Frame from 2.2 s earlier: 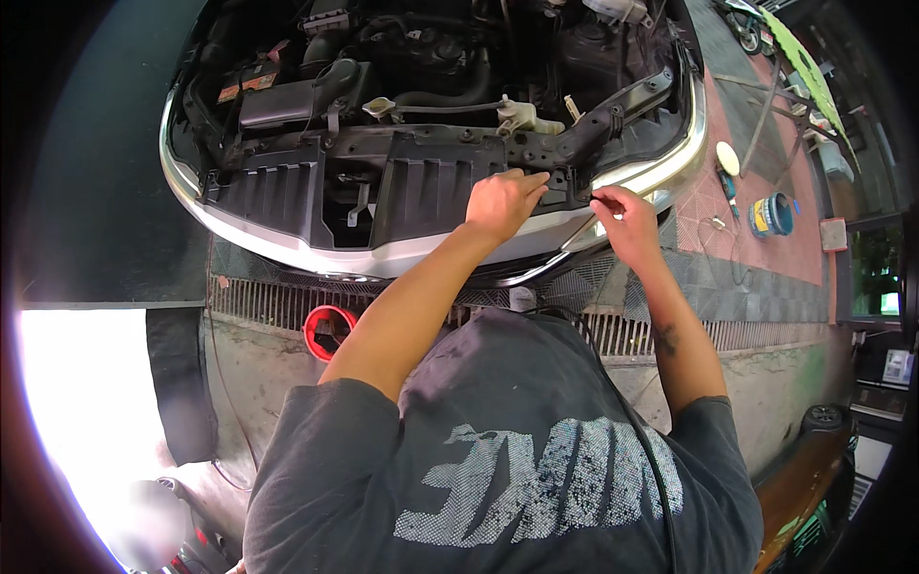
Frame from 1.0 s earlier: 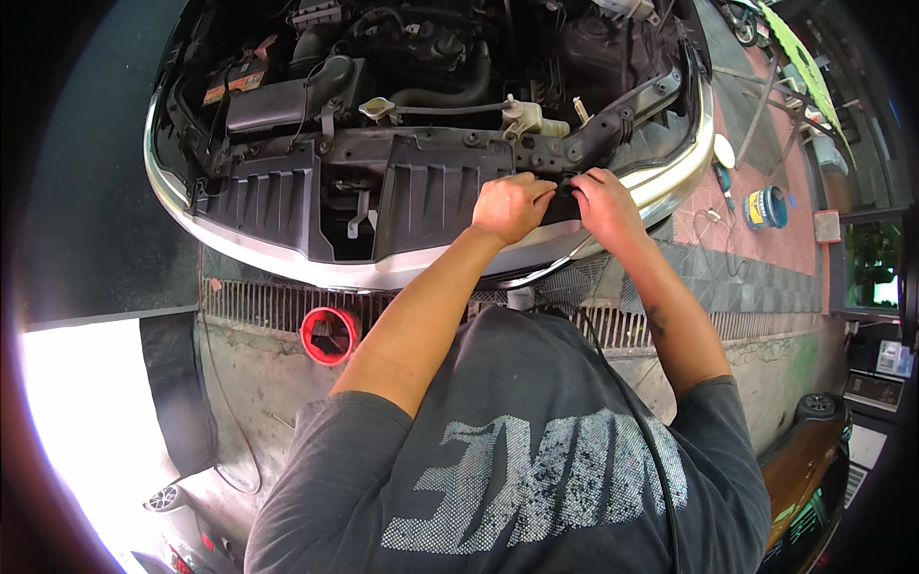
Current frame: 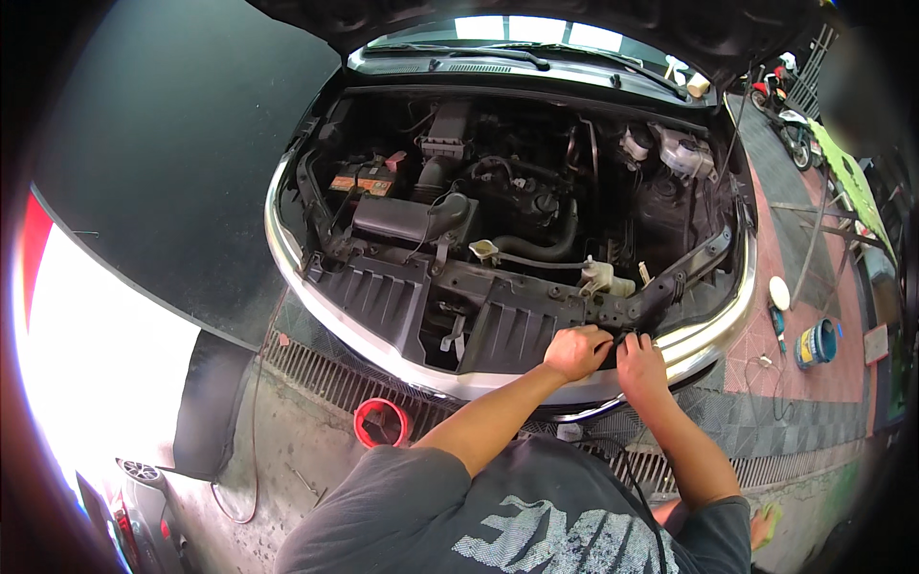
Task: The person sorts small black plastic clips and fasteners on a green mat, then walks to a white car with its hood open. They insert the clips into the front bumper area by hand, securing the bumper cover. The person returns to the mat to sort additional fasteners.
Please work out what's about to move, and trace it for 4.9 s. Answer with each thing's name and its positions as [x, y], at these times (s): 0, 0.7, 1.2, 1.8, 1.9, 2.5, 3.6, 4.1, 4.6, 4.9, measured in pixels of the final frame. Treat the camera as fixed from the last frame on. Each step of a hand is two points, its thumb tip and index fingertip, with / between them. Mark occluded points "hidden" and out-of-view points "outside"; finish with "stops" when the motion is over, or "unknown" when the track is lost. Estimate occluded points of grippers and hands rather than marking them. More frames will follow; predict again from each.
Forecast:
small black plastic clip: [617, 340] [576, 404] [585, 418] [603, 412] [604, 414] [604, 431] [601, 436] [601, 437] [567, 456] [549, 484]
left hand: [610, 346]/[609, 341] [573, 374]/[598, 383] [586, 388]/[599, 401] [595, 407]/[600, 408] [595, 410]/[598, 410] [594, 431]/[595, 425] [597, 432]/[590, 438] [594, 435]/[593, 437] [563, 458]/[559, 457] [546, 483]/[539, 481]
right hand: [624, 358]/[627, 352] [578, 420]/[584, 397] [584, 430]/[589, 409] [607, 422]/[609, 401] [607, 421]/[612, 401] [609, 441]/[616, 428] [601, 449]/[609, 432] [608, 442]/[611, 431] [569, 468]/[576, 454] [545, 494]/[550, 482]

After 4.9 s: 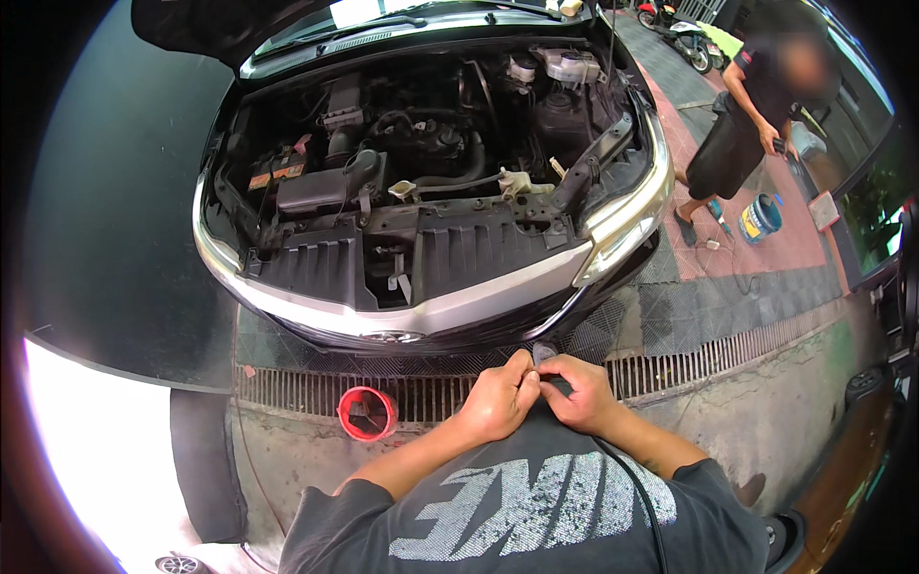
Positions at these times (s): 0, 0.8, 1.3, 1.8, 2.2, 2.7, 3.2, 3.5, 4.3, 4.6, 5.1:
small black plastic clip: [537, 373] [541, 384] [544, 392] [572, 402] [588, 357] [434, 365] [377, 339] [372, 302] hidden hidden hidden
small black plastic clip: hidden hidden hidden hidden hidden hidden hidden hidden hidden [315, 340] [319, 307]
left hand: [534, 373]/[527, 376] [498, 384]/[498, 396] [525, 381]/[542, 401] [554, 382]/[569, 408] [554, 358]/[562, 364] [429, 378]/[423, 353] [371, 358]/[374, 337] [324, 289]/[351, 280] [305, 292]/[347, 282] [304, 295]/[342, 287] [310, 313]/[318, 308]
right hand: [538, 385]/[537, 369] [509, 403]/[507, 391] [549, 405]/[547, 381] [578, 401]/[580, 394] [597, 355]/[585, 350] [449, 361]/[443, 347] [381, 341]/[385, 333] [372, 309]/[374, 293] [332, 344]/[312, 323] [328, 344]/[310, 331] [323, 316]/[322, 299]

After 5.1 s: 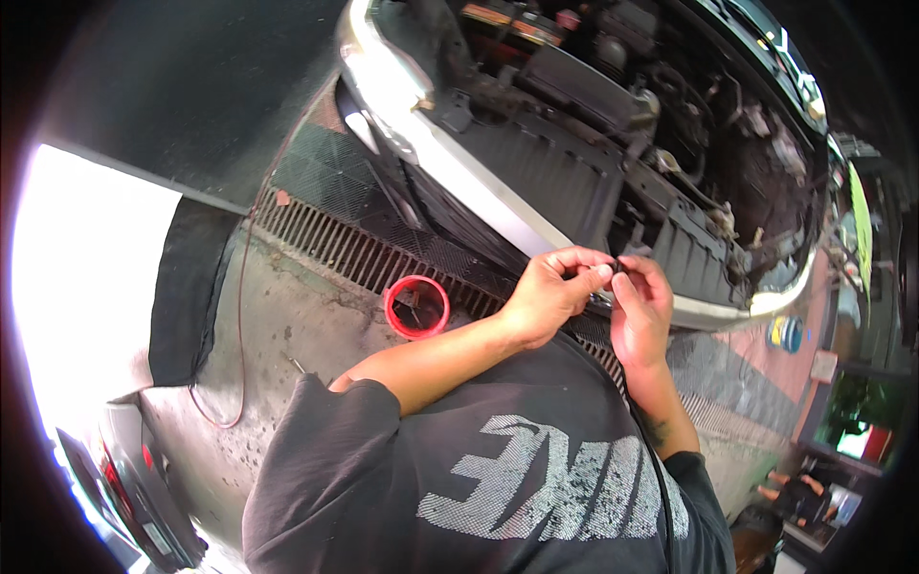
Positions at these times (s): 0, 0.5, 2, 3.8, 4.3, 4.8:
small black plastic clip: [616, 267] [545, 243] [462, 104] [471, 104] stops
left hand: [606, 268]/[611, 265] [534, 248]/[535, 248] [423, 88]/[422, 94] stops
right hand: [616, 279]/[623, 259] [547, 255]/[548, 237] [474, 101]/[466, 99] [475, 102]/[474, 97] [474, 100]/[473, 94] [491, 121]/[474, 102]

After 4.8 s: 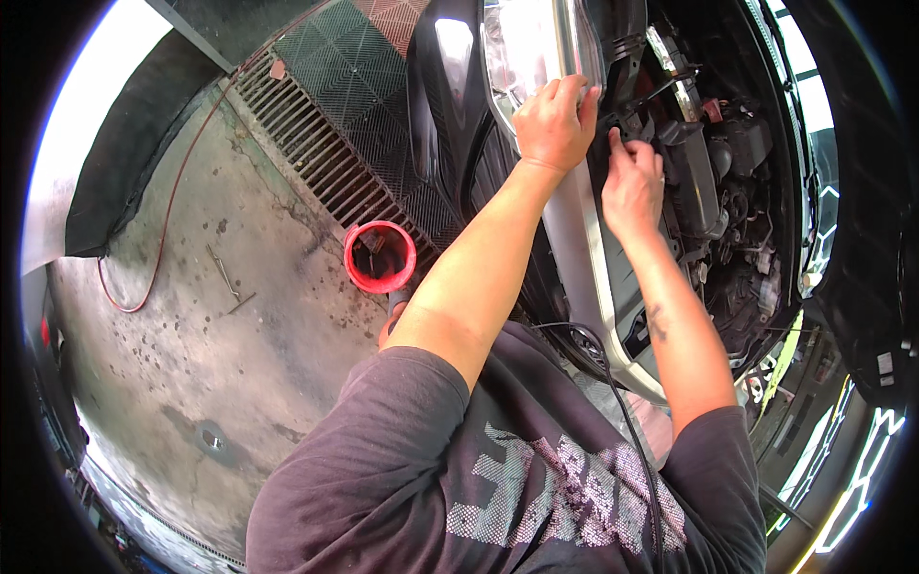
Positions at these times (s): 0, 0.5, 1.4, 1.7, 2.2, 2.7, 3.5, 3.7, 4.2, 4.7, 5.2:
small black plastic clip: hidden hidden [607, 291] [618, 310] [657, 323] [615, 328] [633, 324] [630, 329] [659, 347] [689, 304] [688, 303]
left hand: [594, 90]/[582, 84] [541, 85]/[558, 93] [590, 216]/[664, 232] [604, 235]/[666, 247] [653, 306]/[662, 287] [609, 337]/[618, 317] [625, 325]/[629, 315] [620, 330]/[625, 320] [621, 272]/[623, 260] [617, 254]/[626, 246] [619, 257]/[630, 244]
right hand: [616, 160]/[612, 129] [636, 227]/[643, 195] [615, 315]/[645, 300] [614, 324]/[630, 308] [673, 333]/[658, 316] [625, 336]/[619, 323] [640, 334]/[635, 320] [636, 338]/[633, 326] [660, 350]/[662, 342] [690, 308]/[693, 304] [691, 309]/[691, 305]

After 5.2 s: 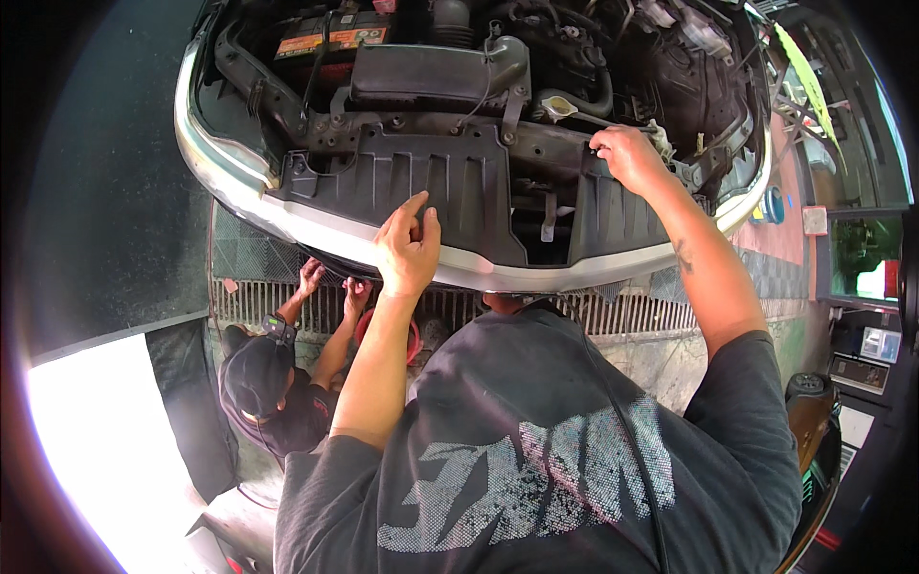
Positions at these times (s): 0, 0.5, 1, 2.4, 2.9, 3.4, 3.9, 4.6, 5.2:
small black plastic clip: hidden hidden hidden [446, 309] [493, 277] [479, 290] [466, 312] [488, 328] [506, 328]
left hand: [429, 213]/[423, 195] [430, 213]/[424, 194] [419, 208]/[413, 192] [346, 275]/[439, 237] [383, 275]/[433, 253] [472, 320]/[469, 276] [454, 327]/[460, 298] [484, 341]/[481, 321] [499, 342]/[493, 334]
right hand: [603, 150]/[598, 147] [600, 152]/[592, 144] [618, 173]/[599, 151] [448, 330]/[438, 310] [507, 270]/[479, 269] [499, 287]/[487, 275] [482, 317]/[470, 300] [499, 338]/[490, 328] [514, 332]/[512, 321]

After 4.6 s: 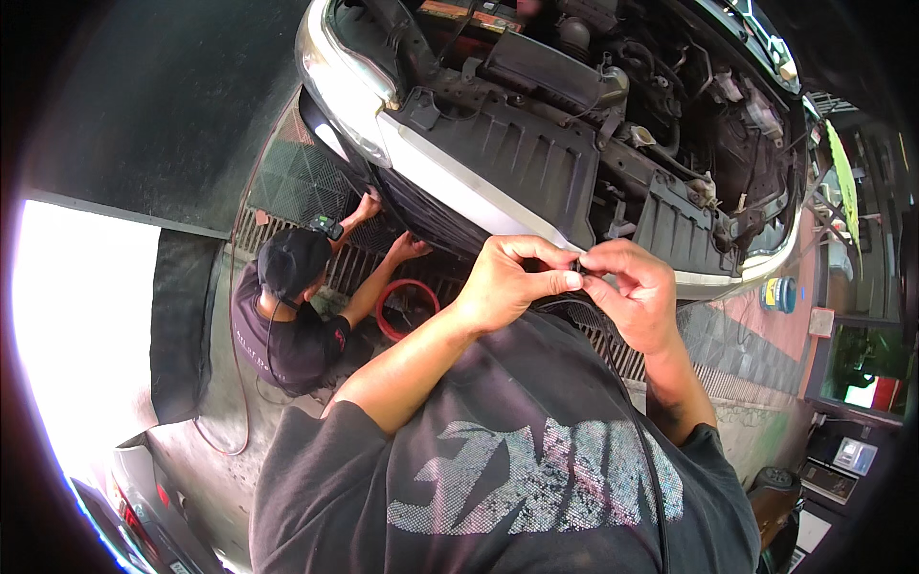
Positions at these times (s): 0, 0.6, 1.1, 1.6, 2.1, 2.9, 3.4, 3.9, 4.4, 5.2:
small black plastic clip: [580, 268] [588, 278] [581, 272] [580, 275] [560, 255] [522, 145] [504, 101] [499, 99] [500, 101] hidden
left hand: [573, 279]/[572, 264] [580, 289]/[574, 282] [572, 278]/[570, 269] [575, 282]/[573, 275] [547, 262]/[548, 244] [483, 124]/[472, 116] [492, 117]/[480, 111] [493, 114]/[480, 112] [493, 113]/[482, 110] [436, 147]/[485, 141]
right hand: [587, 279]/[586, 265] [595, 283]/[596, 272] [588, 283]/[588, 264] [585, 288]/[586, 273] [574, 261]/[565, 245] [546, 120]/[542, 112] [511, 98]/[503, 95] [509, 95]/[506, 95] [510, 99]/[503, 93] [577, 221]/[575, 192]

